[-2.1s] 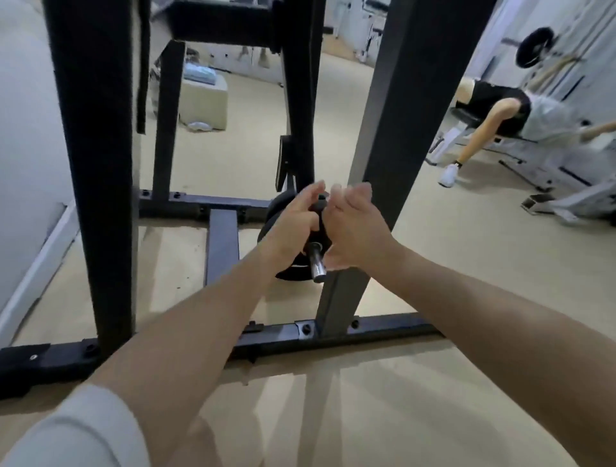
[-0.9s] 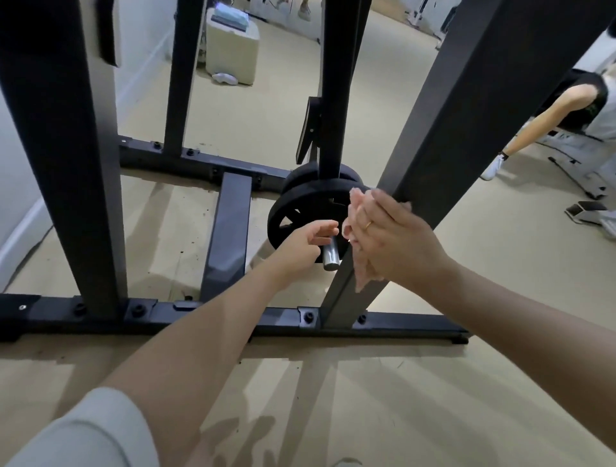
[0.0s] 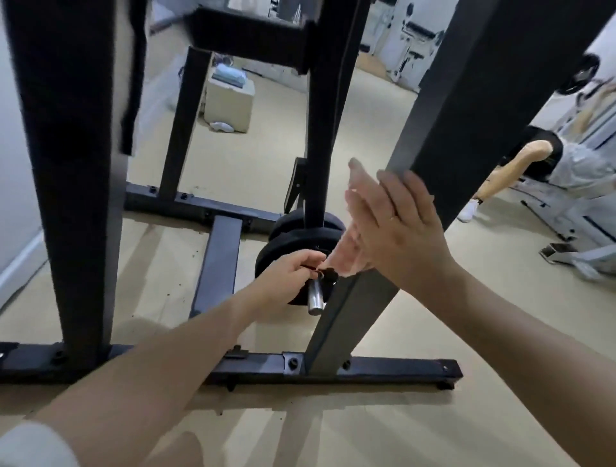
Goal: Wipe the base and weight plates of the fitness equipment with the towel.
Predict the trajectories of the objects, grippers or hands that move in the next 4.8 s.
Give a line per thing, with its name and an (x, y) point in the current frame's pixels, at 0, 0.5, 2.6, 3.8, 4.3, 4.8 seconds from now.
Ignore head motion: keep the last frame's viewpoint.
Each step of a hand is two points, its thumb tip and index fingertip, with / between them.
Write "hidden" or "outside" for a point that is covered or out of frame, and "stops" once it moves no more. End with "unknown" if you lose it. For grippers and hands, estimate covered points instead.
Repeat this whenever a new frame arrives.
pink towel: (352, 236) (359, 186) (319, 283) (219, 289) hidden hidden
left hand: (305, 274)/(330, 257) (343, 264)/(358, 205) (285, 306)/(297, 280) (238, 255)/(241, 246) unknown
right hand: (366, 203)/(360, 181) (358, 219)/(385, 196) (325, 319)/(322, 308) (219, 265)/(218, 261) unknown

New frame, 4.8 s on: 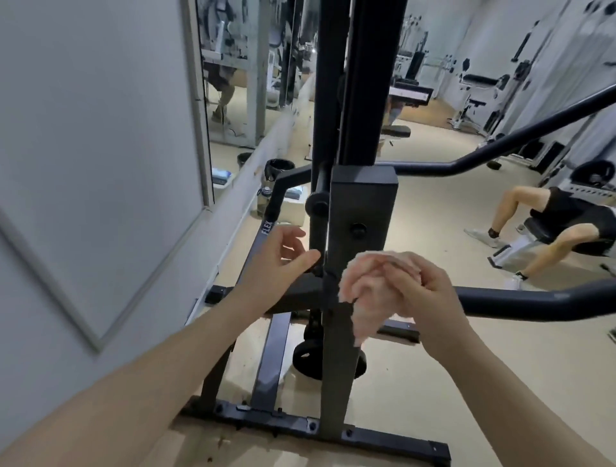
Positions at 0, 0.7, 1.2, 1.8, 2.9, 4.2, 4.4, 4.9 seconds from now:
pink towel: (373, 289) (379, 253) (367, 266) (339, 258) (297, 277) (215, 329) (225, 313) (258, 286)
left hand: (317, 249)/(309, 234) (344, 238)/(331, 199) (336, 244)/(325, 202) (247, 276)/(267, 254) (237, 301)/(247, 279) (154, 333)/(168, 319) (163, 312)/(178, 303) (227, 309)/(239, 281)
right hand: (382, 261)/(374, 266) (383, 233)/(393, 221) (366, 237)/(384, 202) (322, 273)/(327, 269) (245, 286)/(249, 270) (232, 334)/(216, 329) (229, 333)/(225, 317) (246, 286)/(268, 275)

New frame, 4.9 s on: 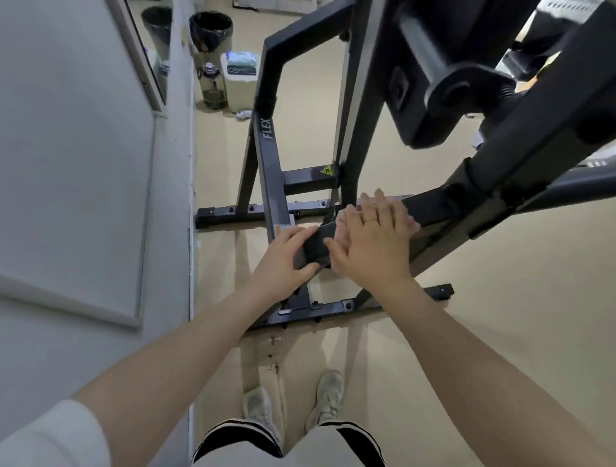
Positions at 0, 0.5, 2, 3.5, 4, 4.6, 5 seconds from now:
pink towel: (348, 223) (341, 235) (306, 240) (282, 272) (281, 274) (271, 288) (267, 298)
left hand: (318, 262)/(316, 222) (313, 260)/(305, 225) (280, 289)/(274, 262) (261, 322)/(265, 307) (248, 325)/(252, 311) (245, 339)/(245, 323) (261, 317)/(265, 309)
right hand: (338, 229)/(351, 205) (347, 231)/(349, 222) (324, 258)/(303, 236) (287, 287)/(270, 276) (288, 296)/(270, 280) (275, 305)/(265, 289) (267, 313)/(261, 298)

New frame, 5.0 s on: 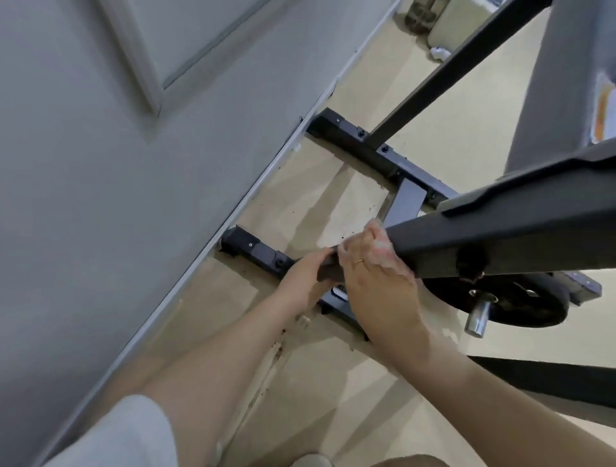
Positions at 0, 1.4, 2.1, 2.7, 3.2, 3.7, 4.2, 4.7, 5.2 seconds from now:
pink towel: (377, 248) (346, 255) (290, 268) (337, 314) (332, 291) (390, 280) (440, 269) (585, 284) outside
left hand: (330, 272)/(344, 266) (267, 264)/(276, 248) (235, 305)/(243, 293) (352, 280)/(355, 236) (347, 262)/(361, 231) (349, 262)/(369, 236) (412, 241)/(426, 197) (476, 237)/(467, 194) (611, 199)/outside
right hand: (361, 271)/(361, 242) (327, 285)/(316, 258) (287, 279)/(286, 264) (344, 295)/(347, 288) (344, 283)/(351, 262) (386, 285)/(410, 257) (416, 261)/(483, 246) (534, 293)/outside outside

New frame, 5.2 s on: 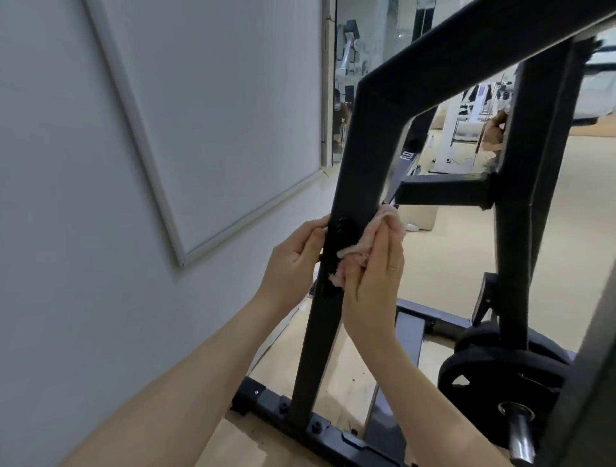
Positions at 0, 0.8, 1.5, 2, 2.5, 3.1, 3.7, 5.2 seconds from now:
pink towel: (366, 241) (373, 183) (363, 240) (325, 335) (314, 363) (314, 373) (298, 423) (341, 285)
left hand: (320, 227)/(338, 218) (346, 140)/(357, 110) (336, 172)/(345, 144) (316, 337)/(321, 307) (310, 337)/(314, 308) (290, 387)/(293, 362) (296, 396)/(302, 382) (298, 271)/(321, 287)
right hand: (356, 243)/(372, 207) (366, 171)/(385, 132) (352, 232)/(350, 210) (330, 320)/(319, 299) (317, 345)/(328, 324) (305, 370)/(318, 344) (300, 410)/(311, 394) (333, 290)/(356, 256)

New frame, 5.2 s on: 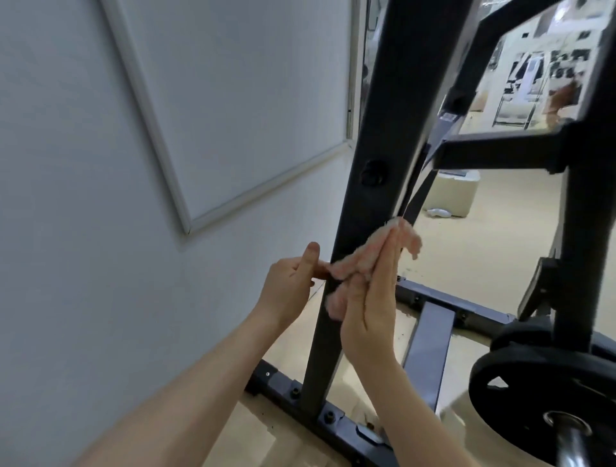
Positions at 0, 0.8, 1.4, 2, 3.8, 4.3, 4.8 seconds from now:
pink towel: (366, 258) (406, 138) (438, 85) (458, 105) outside outside (401, 89)
left hand: (312, 242)/(340, 264) (385, 100)/(391, 51) (396, 94)/(400, 34) (379, 84)/outside outside outside (213, 111)/(275, 101)
right hand: (355, 264)/(387, 221) (412, 99)/(432, 56) outside (480, 39)/(457, 9) outside outside (323, 113)/(327, 121)

